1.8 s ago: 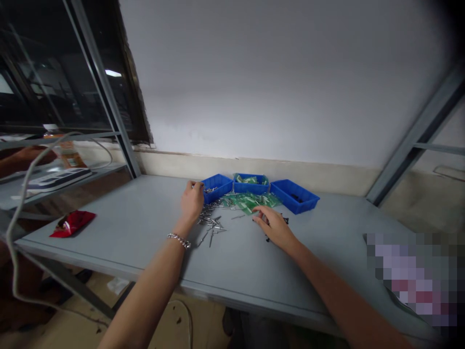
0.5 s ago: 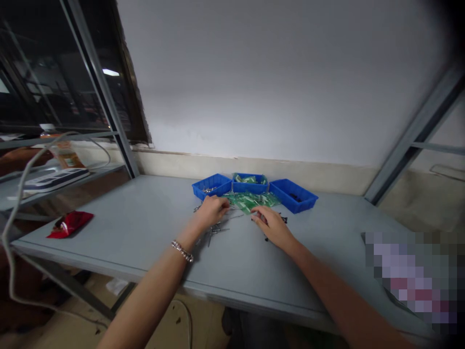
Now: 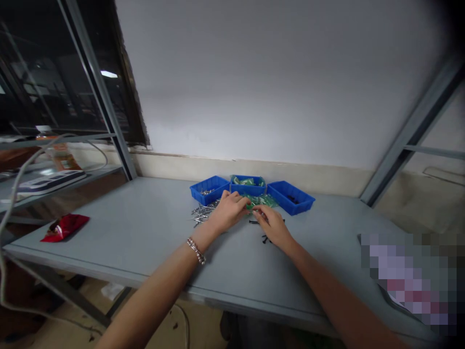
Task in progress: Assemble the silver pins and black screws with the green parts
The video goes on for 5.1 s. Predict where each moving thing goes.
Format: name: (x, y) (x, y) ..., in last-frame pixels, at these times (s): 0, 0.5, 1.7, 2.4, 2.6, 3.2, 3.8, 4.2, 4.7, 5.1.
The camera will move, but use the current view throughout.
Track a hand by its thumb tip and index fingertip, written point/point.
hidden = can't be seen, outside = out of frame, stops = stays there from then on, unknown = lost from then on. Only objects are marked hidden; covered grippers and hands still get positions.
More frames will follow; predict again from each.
silver pin: (251, 206) (248, 210) (248, 211) (251, 215) (248, 214) (247, 214) (203, 188) hidden hidden hidden
left hand: (249, 211)/(248, 206) (245, 205)/(242, 212) (245, 209)/(244, 213) (246, 214)/(245, 216) (245, 212)/(244, 213) (245, 213)/(244, 213) (204, 188)/(203, 186) (219, 205)/(218, 203) (216, 222)/(218, 224) (241, 214)/(241, 216)
right hand: (255, 212)/(251, 212) (257, 213)/(255, 216) (255, 213)/(253, 213) (256, 215)/(255, 218) (255, 216)/(255, 221) (256, 216)/(256, 220) (259, 216)/(255, 212) (257, 216)/(254, 213) (256, 216)/(253, 216) (252, 218)/(250, 215)

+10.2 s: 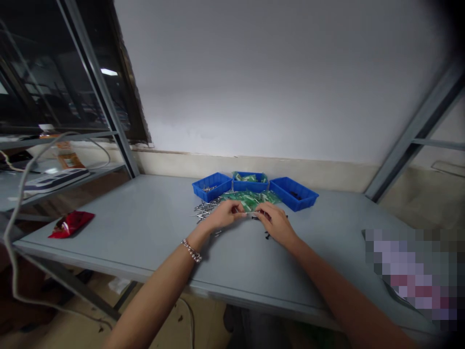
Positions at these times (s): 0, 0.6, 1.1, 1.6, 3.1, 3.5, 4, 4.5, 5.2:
silver pin: hidden hidden hidden hidden hidden hidden (234, 201) (250, 210) (251, 208)
left hand: (247, 215)/(243, 218) (248, 216)/(244, 218) (248, 212)/(244, 216) (249, 216)/(247, 220) (218, 198)/(219, 195) (213, 222)/(216, 221) (235, 202)/(233, 203) (249, 212)/(248, 205) (248, 209)/(246, 216)

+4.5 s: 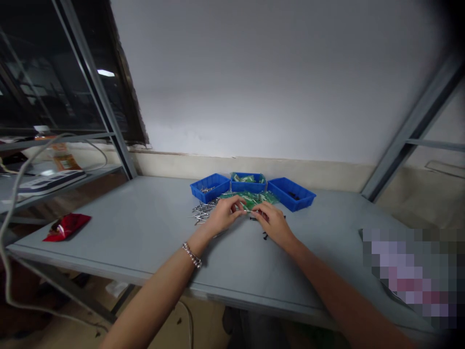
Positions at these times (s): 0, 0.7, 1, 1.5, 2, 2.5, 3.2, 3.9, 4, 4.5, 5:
silver pin: (248, 210) (249, 208) (249, 207) (250, 208) (251, 211) (249, 211) (251, 208) (250, 208) (250, 208) (250, 212) (240, 202)
left hand: (247, 213)/(246, 205) (246, 209)/(244, 217) (245, 207)/(244, 215) (247, 206)/(246, 215) (248, 210)/(245, 217) (246, 209)/(243, 217) (248, 211)/(246, 213) (247, 209)/(245, 213) (247, 210)/(245, 213) (248, 214)/(245, 217) (238, 202)/(237, 206)
right hand: (254, 211)/(252, 214) (256, 210)/(253, 212) (255, 210)/(253, 210) (256, 210)/(254, 212) (256, 211)/(255, 214) (255, 212)/(256, 216) (256, 210)/(256, 215) (256, 210)/(254, 213) (256, 210)/(254, 213) (256, 211)/(253, 212) (257, 209)/(255, 205)

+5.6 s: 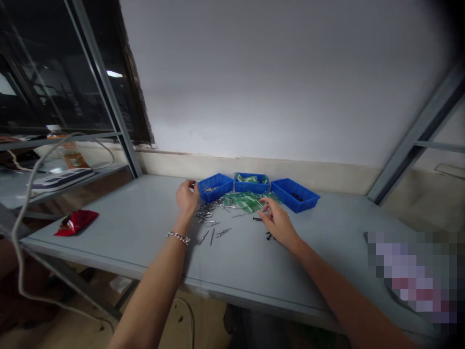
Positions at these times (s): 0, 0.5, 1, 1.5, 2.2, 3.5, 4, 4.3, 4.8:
left hand: (197, 183)/(196, 183) (201, 185)/(201, 184) (200, 186)/(200, 184) (200, 186)/(200, 184) (219, 207)/(218, 210) (251, 206)/(250, 205) (253, 209)/(251, 212) stops
right hand: (261, 211)/(259, 203) (260, 211)/(259, 203) (260, 211)/(257, 204) (259, 212)/(256, 207) (259, 212)/(256, 207) (252, 216)/(251, 218) (258, 211)/(256, 214) stops

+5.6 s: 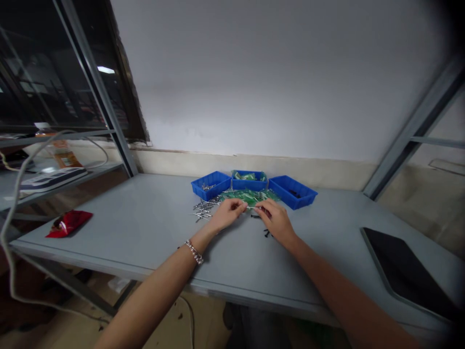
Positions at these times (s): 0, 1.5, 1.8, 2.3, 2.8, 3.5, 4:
silver pin: (251, 207) (252, 206) (253, 207) (249, 205) (218, 186) (200, 181) (205, 183)
left hand: (249, 205)/(245, 214) (250, 206)/(246, 213) (250, 206)/(246, 217) (248, 203)/(245, 214) (218, 185)/(218, 190) (200, 182)/(200, 181) (203, 184)/(204, 183)
right hand: (257, 208)/(254, 210) (257, 207)/(255, 209) (258, 207)/(255, 210) (257, 207)/(254, 210) (259, 207)/(257, 202) stops

